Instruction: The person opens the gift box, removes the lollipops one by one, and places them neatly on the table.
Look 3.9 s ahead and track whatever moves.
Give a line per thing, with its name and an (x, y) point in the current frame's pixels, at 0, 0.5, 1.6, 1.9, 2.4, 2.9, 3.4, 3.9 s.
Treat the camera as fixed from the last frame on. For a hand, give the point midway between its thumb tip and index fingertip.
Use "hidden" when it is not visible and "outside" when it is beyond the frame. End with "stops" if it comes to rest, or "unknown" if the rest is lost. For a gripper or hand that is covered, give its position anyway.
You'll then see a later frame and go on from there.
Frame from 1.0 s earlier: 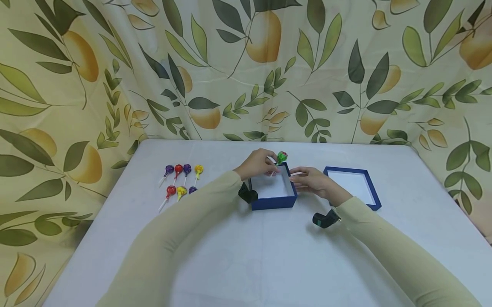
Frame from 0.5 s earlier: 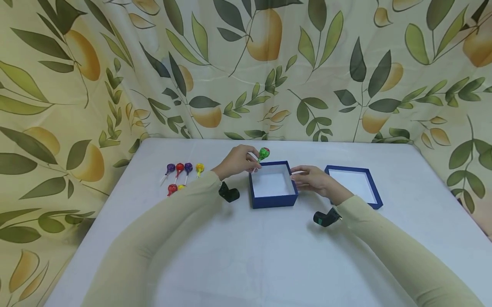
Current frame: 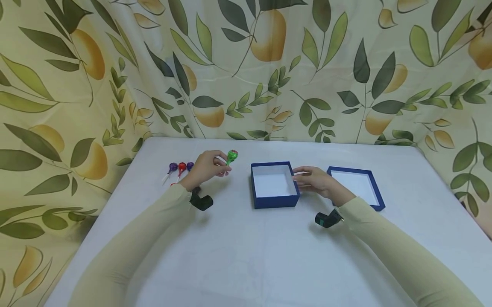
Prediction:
green lollipop: (231, 157) (189, 159) (156, 186) (156, 189) stops
left hand: (238, 165) (197, 168) (164, 194) (163, 197) (164, 197) (164, 197) (157, 187) (166, 176)

